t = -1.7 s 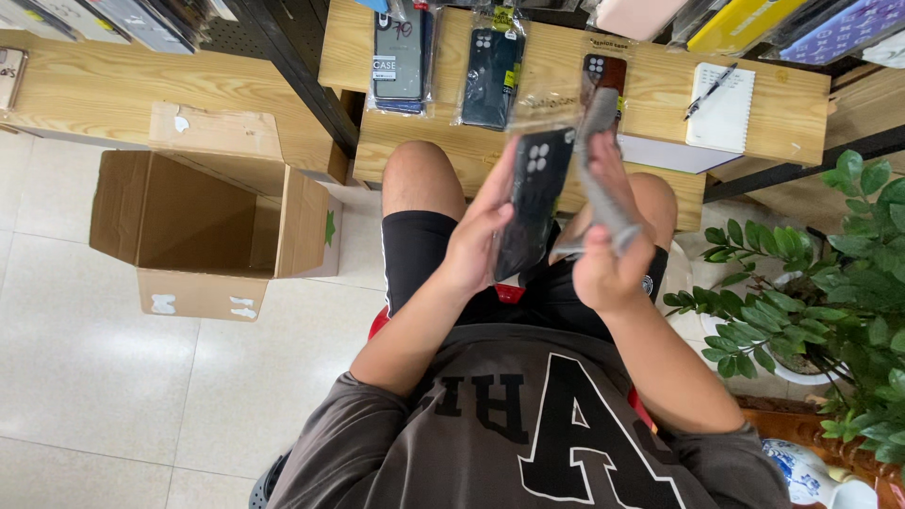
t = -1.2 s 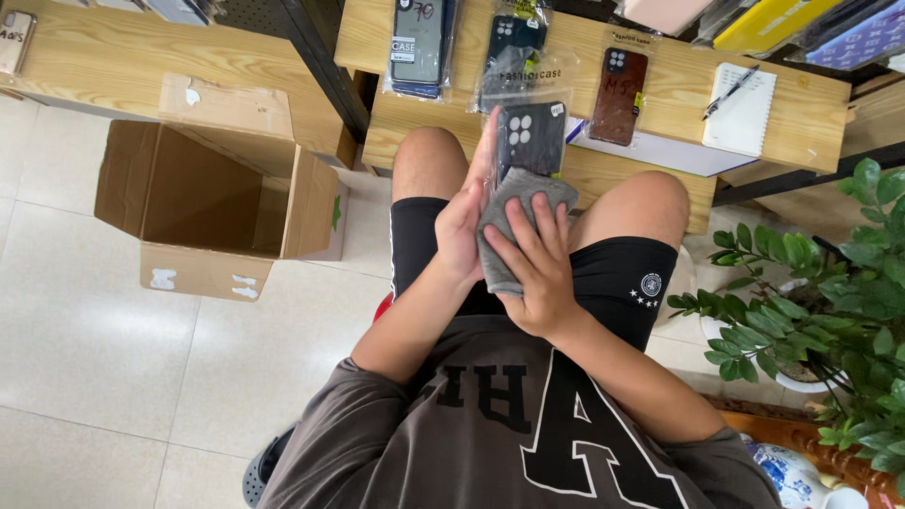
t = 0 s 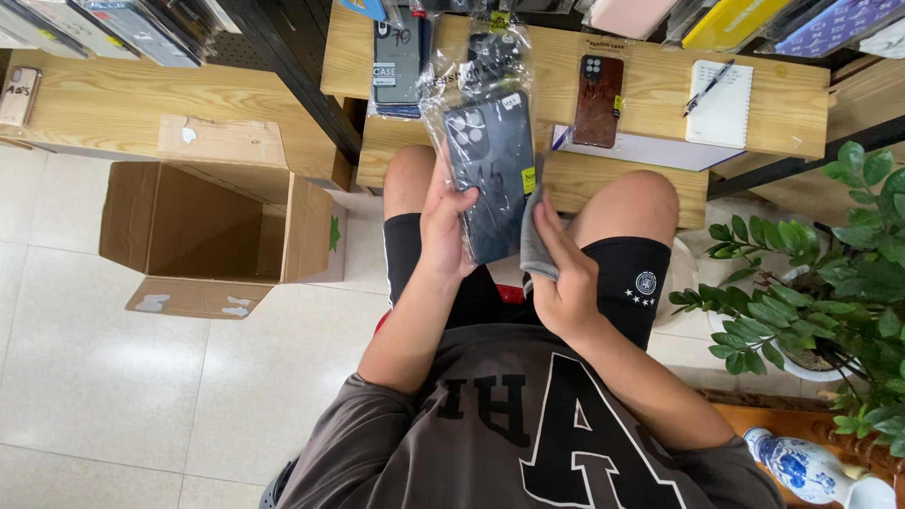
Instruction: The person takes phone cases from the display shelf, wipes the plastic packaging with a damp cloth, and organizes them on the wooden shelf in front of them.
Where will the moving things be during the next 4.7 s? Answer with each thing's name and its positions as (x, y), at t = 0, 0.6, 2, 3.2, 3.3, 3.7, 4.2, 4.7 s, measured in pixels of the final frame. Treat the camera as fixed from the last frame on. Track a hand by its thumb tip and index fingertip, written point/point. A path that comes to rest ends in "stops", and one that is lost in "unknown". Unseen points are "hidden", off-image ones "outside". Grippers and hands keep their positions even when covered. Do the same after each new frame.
dark phone case in plastic sleeve: (492, 173) (522, 181) (524, 168) (502, 159) (502, 157) (521, 183) (525, 217) (528, 227)
gray cloth: (534, 233) (583, 233) (529, 233) (543, 251) (542, 251) (549, 254) (595, 201) (567, 194)
left hand: (474, 195)/(453, 134) (508, 209)/(484, 140) (481, 196)/(497, 142) (517, 199)/(465, 159) (522, 195)/(474, 153) (513, 199)/(496, 151) (536, 209)/(525, 151) (547, 245)/(563, 221)
right hand: (534, 255)/(542, 212) (565, 221)/(560, 223) (494, 297)/(482, 254) (548, 222)/(537, 218) (547, 220)/(537, 217) (572, 217)/(560, 217) (586, 243)/(590, 196) (512, 245)/(506, 202)

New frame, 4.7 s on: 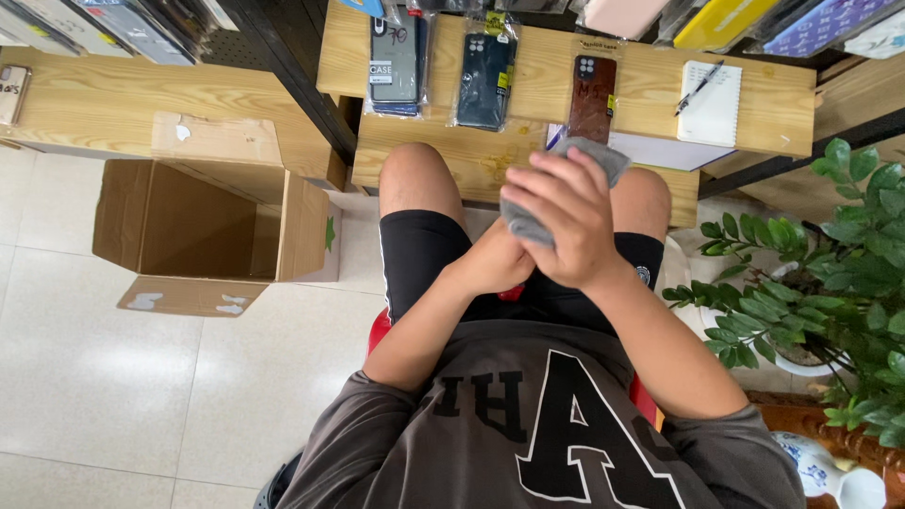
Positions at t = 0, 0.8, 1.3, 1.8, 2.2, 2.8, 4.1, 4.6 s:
dark phone case in plastic sleeve: (524, 221) (527, 234) (547, 233) (570, 232) (537, 232) (521, 257) (489, 173) (517, 172)
gray cloth: (563, 187) (574, 183) (564, 206) (581, 191) (614, 183) (547, 173) (560, 255) (518, 178)
left hand: (542, 240)/(558, 216) (542, 212)/(541, 152) (552, 246)/(573, 212) (558, 253)/(580, 211) (549, 218)/(540, 149) (497, 191)/(538, 170) (478, 182)/(463, 126) (433, 188)/(513, 170)
right hand: (509, 237)/(502, 195) (559, 231)/(551, 190) (550, 199)/(536, 181) (601, 183)/(561, 160) (655, 177)/(627, 164) (522, 212)/(516, 170) (588, 242)/(579, 263) (472, 248)/(462, 201)

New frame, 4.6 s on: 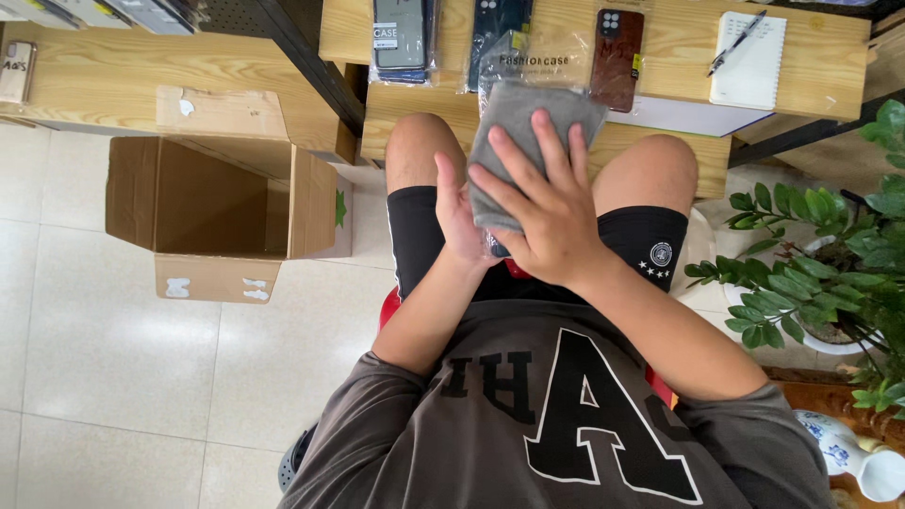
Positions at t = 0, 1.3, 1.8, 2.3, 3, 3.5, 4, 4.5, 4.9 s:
dark phone case in plastic sleeve: (530, 141) (501, 130) (528, 135) (545, 205) (530, 140) (551, 208) (527, 164) (533, 238) (545, 199)
gray cloth: (530, 148) (529, 209) (531, 196) (583, 115) (525, 210) (590, 119) (597, 159) (572, 145) (633, 142)
left hand: (440, 161)/(526, 139) (488, 154)/(493, 105) (462, 153)/(552, 126) (531, 199)/(572, 189) (452, 134)/(537, 116) (534, 200)/(544, 132) (498, 178)/(498, 96) (519, 192)/(531, 131) (543, 197)/(554, 123)
right hand: (481, 225)/(470, 174) (533, 271)/(517, 215) (496, 270)/(477, 214) (568, 139)/(564, 84) (500, 283)/(487, 222) (567, 146)/(561, 89) (605, 214)/(601, 147) (544, 195)/(525, 155) (663, 168)/(658, 150)

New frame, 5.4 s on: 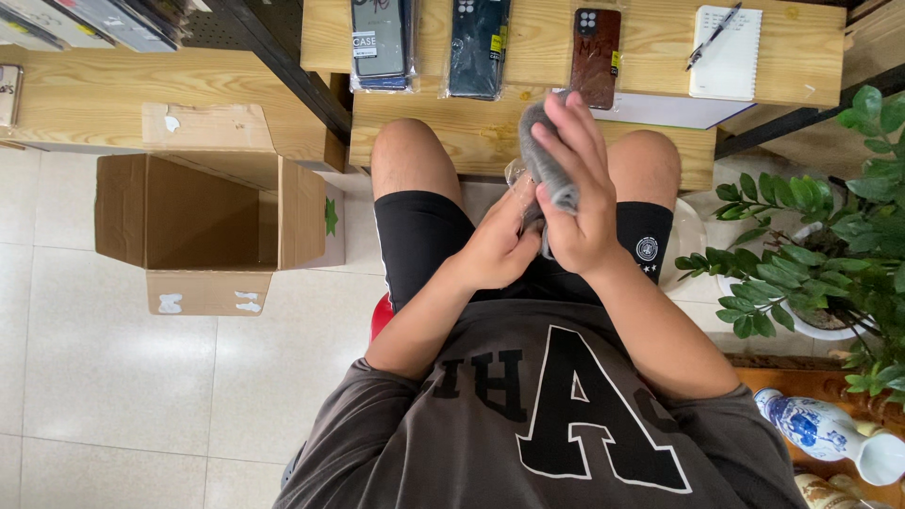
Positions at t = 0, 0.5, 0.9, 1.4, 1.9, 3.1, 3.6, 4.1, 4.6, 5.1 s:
dark phone case in plastic sleeve: (529, 209) (532, 219) (533, 222) (535, 227) (475, 181) (482, 182) (565, 113) (551, 115) (550, 183) (552, 125)
gray cloth: (546, 158) (615, 144) (529, 169) (589, 150) (541, 230) (563, 218) (578, 209) (602, 176) (623, 110) (648, 114)
left hand: (538, 229)/(553, 167) (530, 214)/(536, 137) (534, 227)/(548, 182) (543, 233)/(537, 142) (439, 150)/(419, 107) (446, 156)/(442, 114) (521, 204)/(500, 106) (519, 177)/(514, 128) (541, 213)/(542, 161) (497, 195)/(501, 123)
right hand: (543, 187)/(533, 134) (645, 147)/(645, 128) (514, 203)/(500, 161) (612, 144)/(589, 136) (550, 254)/(541, 209) (568, 208)/(558, 219) (586, 174)/(587, 176) (607, 194)/(607, 168) (584, 158)/(590, 99) (632, 166)/(626, 111)

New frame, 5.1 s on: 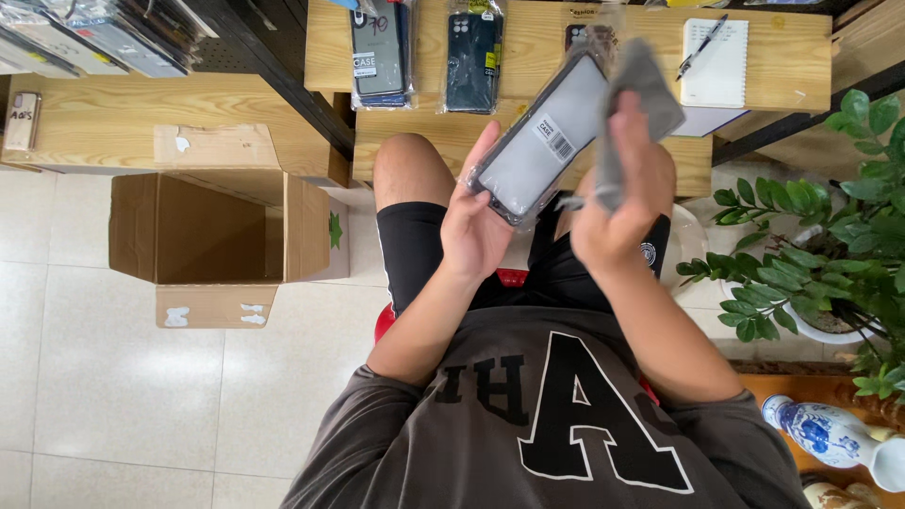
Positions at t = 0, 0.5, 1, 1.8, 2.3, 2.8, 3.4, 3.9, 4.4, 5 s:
dark phone case in plastic sleeve: (544, 134) (557, 118) (546, 150) (539, 134) (539, 138) (562, 146) (488, 147) (496, 154) (568, 78) (603, 52)
gray cloth: (633, 120) (536, 175) (609, 110) (554, 142) (634, 125) (596, 185) (552, 217) (563, 224) (516, 235) (515, 232)
left hand: (493, 202)/(496, 133) (490, 199)/(496, 145) (505, 222)/(515, 152) (535, 229)/(510, 152) (509, 222)/(488, 145) (524, 208)/(510, 157) (472, 163)/(517, 132) (453, 148)/(525, 138) (569, 56)/(568, 70) (599, 125)/(598, 58)
right hand: (620, 170)/(612, 118) (496, 233)/(482, 190) (607, 122)/(613, 58) (521, 184)/(524, 123) (657, 95)/(640, 100) (582, 155)/(580, 160) (554, 199)/(549, 197) (572, 195)/(556, 192) (526, 216)/(515, 227) (524, 218)/(513, 232)

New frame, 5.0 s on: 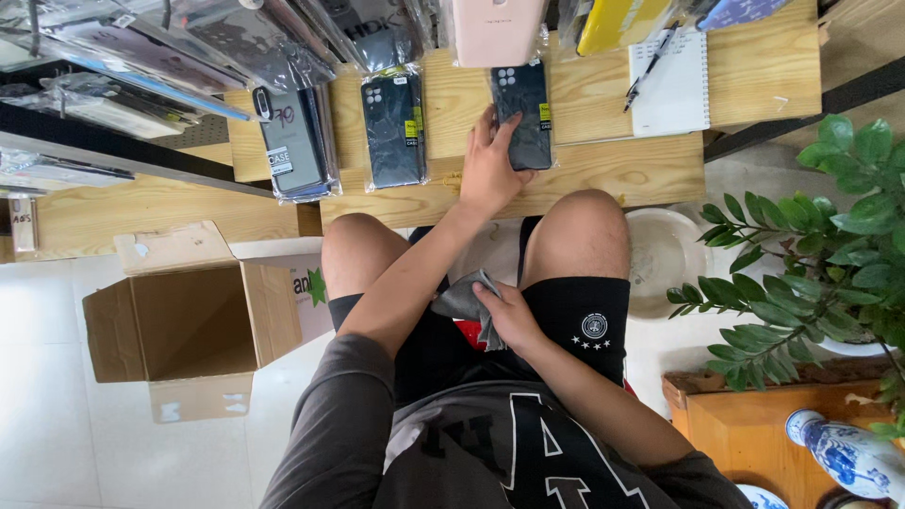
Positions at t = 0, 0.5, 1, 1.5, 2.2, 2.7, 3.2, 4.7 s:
dark phone case in plastic sleeve: (522, 116) (507, 135) stops
gray cloth: (470, 301) (479, 296) (477, 295) (502, 281) (499, 299) (393, 300) (417, 356) (394, 275)
dark phone case in plastic sleeve: (393, 130) (393, 130) (388, 139) (462, 221) (416, 273) (408, 221) (394, 247) (440, 338)
left hand: (538, 183)/(522, 117) (499, 200)/(478, 132) (424, 197)/(371, 147) (475, 308)/(427, 256) (400, 308)/(397, 264) (386, 328)/(401, 252) (380, 293)/(354, 230) (384, 312)/(417, 255)
right hand: (476, 288)/(468, 300) (488, 283)/(479, 287) (486, 278)/(482, 280) (480, 258)/(476, 252) (505, 288)/(520, 264) (366, 371)/(345, 321) (430, 391)/(393, 368) (375, 324)/(352, 284)

